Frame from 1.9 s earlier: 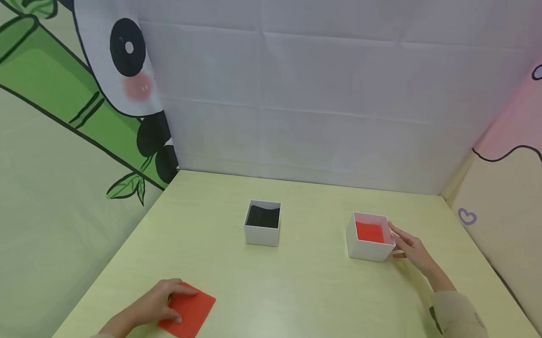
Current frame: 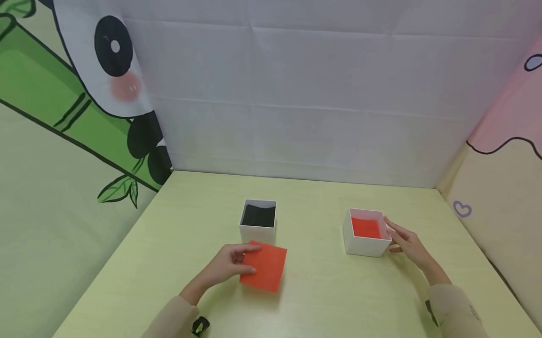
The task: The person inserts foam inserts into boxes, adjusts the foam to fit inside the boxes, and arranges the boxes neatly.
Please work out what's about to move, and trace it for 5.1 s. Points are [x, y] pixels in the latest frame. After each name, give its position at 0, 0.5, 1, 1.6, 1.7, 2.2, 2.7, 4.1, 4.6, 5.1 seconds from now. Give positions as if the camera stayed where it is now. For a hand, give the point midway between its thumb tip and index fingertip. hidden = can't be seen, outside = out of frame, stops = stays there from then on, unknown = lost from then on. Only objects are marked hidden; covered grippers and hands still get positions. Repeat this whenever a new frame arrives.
red square foam sheet: [263, 267] [283, 252] [310, 242] [338, 232] [342, 230] [354, 221] [365, 222] [370, 223] stops
left hand: [252, 258] [271, 245] [295, 234] [318, 222] [322, 220] [333, 213] [345, 213] [353, 219] [364, 225] [369, 234]

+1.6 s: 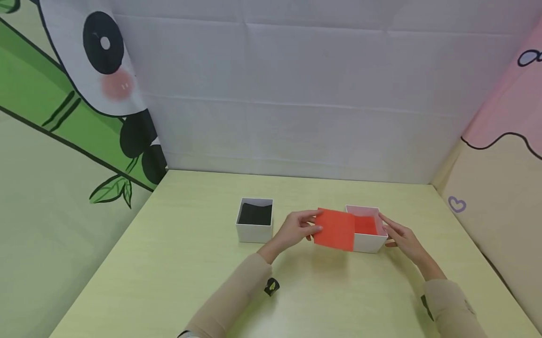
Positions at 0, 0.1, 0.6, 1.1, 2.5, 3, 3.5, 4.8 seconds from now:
red square foam sheet: [335, 229] [338, 227] [350, 219] [361, 219] [366, 220] stops
left hand: [315, 220] [318, 218] [329, 210] [341, 210] [349, 216] [360, 222] [365, 231] unknown

